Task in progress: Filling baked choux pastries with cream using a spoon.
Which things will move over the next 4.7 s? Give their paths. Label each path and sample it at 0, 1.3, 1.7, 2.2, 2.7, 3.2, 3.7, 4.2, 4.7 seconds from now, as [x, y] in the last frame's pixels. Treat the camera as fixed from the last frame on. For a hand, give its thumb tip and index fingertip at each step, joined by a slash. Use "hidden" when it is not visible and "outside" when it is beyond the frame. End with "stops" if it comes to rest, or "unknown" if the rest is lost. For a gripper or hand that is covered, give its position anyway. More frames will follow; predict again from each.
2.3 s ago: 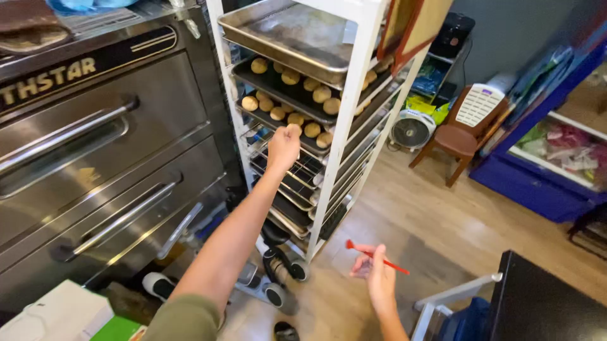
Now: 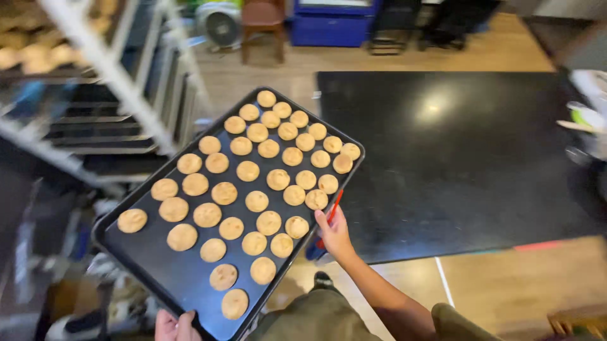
black baking tray of choux pastries: [232, 208] [389, 129] stops
black baking tray of choux pastries: [46, 45] [46, 45] [46, 45] [2, 53] [6, 76] outside [41, 217] [119, 301] [415, 252]
long red plastic spoon: [332, 212] hidden [319, 182] [157, 130] [174, 126] [179, 117] [165, 138] [211, 193] [429, 225]
right hand: [317, 212]/[321, 214] [415, 190]/[417, 191] [319, 201]/[317, 197] [147, 128]/[150, 136] [164, 124]/[167, 134] [169, 115]/[178, 128] [156, 145]/[166, 151] [198, 206]/[205, 206] [411, 225]/[417, 232]

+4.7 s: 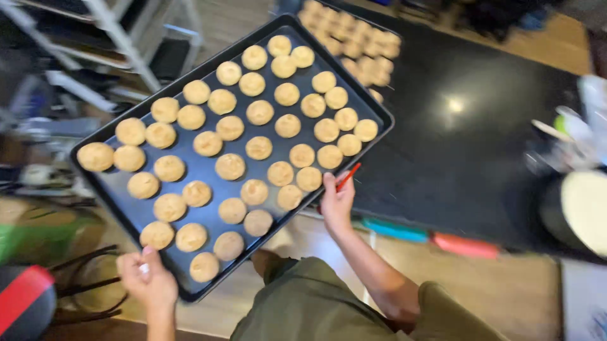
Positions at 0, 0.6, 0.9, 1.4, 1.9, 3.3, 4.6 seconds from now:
black baking tray of choux pastries: [232, 152] [432, 231] [436, 243] [436, 198] [432, 155] [429, 149] [440, 155]
long red plastic spoon: [346, 178] [490, 253] [487, 228] [482, 203] [468, 226] [486, 214] hidden
small crumpled white tissue: [144, 270] [353, 294] [410, 340] [429, 287] hidden hidden [560, 278]
left hand: [148, 249]/[150, 267] [342, 270]/[338, 283] [385, 311]/[384, 322] [417, 270]/[406, 274] [363, 215]/[352, 220] [339, 220]/[329, 232] [520, 198]/[519, 219]
right hand: [327, 173]/[331, 183] [477, 246]/[477, 239] [476, 226]/[474, 227] [475, 206]/[479, 201] [460, 232]/[460, 229] [484, 219]/[487, 219] [536, 277]/[532, 279]

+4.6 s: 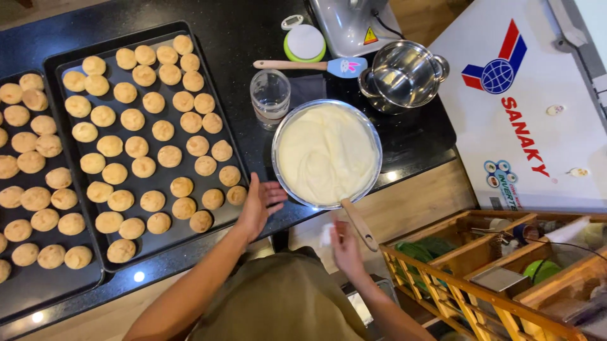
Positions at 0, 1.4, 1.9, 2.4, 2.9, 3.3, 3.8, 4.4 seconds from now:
long red plastic spoon: hidden [353, 224] [360, 204] [346, 197] [343, 241] [304, 263] [227, 250] [218, 263]
small crumpled white tissue: [327, 235] [359, 208] [363, 190] [356, 172] [358, 173] [358, 173] hidden hidden
clear plastic jar: [270, 97] [224, 96] [244, 214] [287, 207] [298, 212] stops
saucepan of cream with wooden handle: [327, 153] [318, 149] [308, 131] [309, 137] stops
left hand: [252, 175]/[280, 186] [244, 110]/[194, 80] [265, 229]/[219, 195] [300, 231]/[267, 192] [294, 237]/[273, 208] [176, 268]/[159, 262] [200, 263]/[194, 245] [179, 278]/[172, 254]
right hand: [332, 228]/[332, 230] [366, 208]/[356, 202] [369, 190]/[360, 189] [358, 180]/[355, 181] [354, 221]/[348, 225] [316, 247]/[309, 258] [239, 244]/[231, 249] [217, 260]/[221, 252]

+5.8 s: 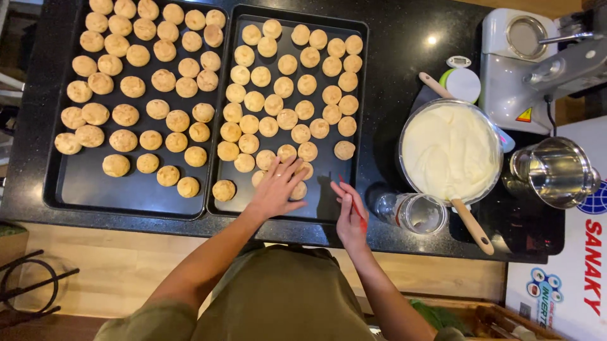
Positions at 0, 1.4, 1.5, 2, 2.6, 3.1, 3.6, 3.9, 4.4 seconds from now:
long red plastic spoon: [357, 212] [352, 171] [373, 180] [336, 183] [339, 202] [355, 192] [386, 205] [383, 200] [366, 182]
pair of round golden choux pastries: [302, 181] [302, 193] [301, 194] [303, 194] [300, 184] [298, 181] [331, 210] [322, 214] [322, 214]
pair of round golden choux pastries: hidden [265, 173] [265, 173] [265, 173] [265, 173] [265, 173] [265, 173] [272, 174] [294, 184]
left hand: [305, 204]/[305, 168] [289, 160]/[314, 162] [289, 161]/[314, 163] [296, 164]/[313, 164] [282, 152]/[307, 153] [287, 156]/[296, 154] [342, 217]/[335, 200] [286, 186]/[283, 163] [293, 160]/[298, 161]
right hand: [346, 195]/[342, 185] [338, 166]/[332, 173] [348, 170]/[339, 177] [319, 174]/[315, 180] [311, 195]/[306, 201] [348, 185]/[334, 194] [377, 198]/[362, 206] [374, 193]/[360, 201] [355, 175]/[341, 184]

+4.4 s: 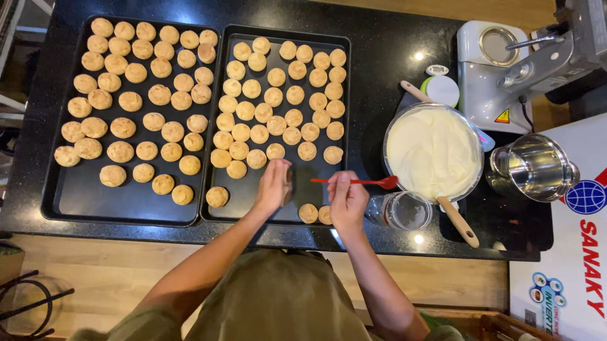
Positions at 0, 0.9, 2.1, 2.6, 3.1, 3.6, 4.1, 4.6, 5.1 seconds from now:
long red plastic spoon: [354, 181] [356, 191] [315, 203] [347, 194] [338, 189] [327, 181] [315, 169] [322, 189] [342, 179]
pair of round golden choux pastries: [285, 184] [288, 178] [272, 185] [286, 209] [273, 209] stops
pair of round golden choux pastries: hidden hidden hidden hidden [230, 179] [242, 166] [267, 186] [274, 185] [270, 173]
left hand: [286, 165]/[290, 166] [271, 153]/[291, 155] [257, 164]/[268, 166] [296, 216]/[293, 199] [248, 189]/[234, 169] [253, 162]/[243, 154] [256, 161]/[283, 161] [263, 161]/[291, 165] [254, 153]/[279, 154]
right hand: [343, 175]/[331, 184] [333, 181]/[325, 191] [306, 197]/[299, 202] [337, 188]/[326, 194] [327, 183]/[317, 191] [315, 175]/[305, 184] [296, 163]/[291, 175] [297, 178]/[291, 181] [327, 171]/[313, 180]

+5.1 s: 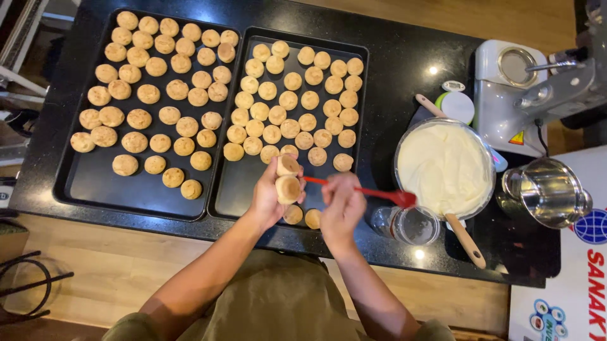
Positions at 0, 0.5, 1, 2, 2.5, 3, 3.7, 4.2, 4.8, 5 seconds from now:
long red plastic spoon: [358, 189] [314, 203] [331, 196] [347, 201] [347, 193] [344, 184] [322, 166] [328, 190] [332, 191] [333, 193]
pair of round golden choux pastries: [288, 178] [285, 178] [250, 177] [249, 208] stops
round golden choux pastry: [269, 154] [269, 154] [269, 154] [269, 154] [269, 154] [281, 175] [284, 183] [229, 196] [223, 197] [221, 197]
left hand: [272, 157]/[296, 159] [268, 162]/[285, 162] [249, 163]/[249, 161] [246, 214]/[244, 198] [268, 180]/[266, 161] [282, 164]/[285, 166] [278, 163]/[289, 174] [241, 195]/[228, 185] [269, 160]/[256, 139] [272, 155]/[259, 137]
right hand: [344, 180]/[328, 188] [298, 192]/[295, 196] [319, 188]/[307, 195] [337, 194]/[326, 203] [336, 187]/[324, 195] [333, 179]/[320, 188] [297, 171]/[293, 182] [316, 183]/[305, 192] [319, 185]/[308, 192] [320, 187]/[310, 195]

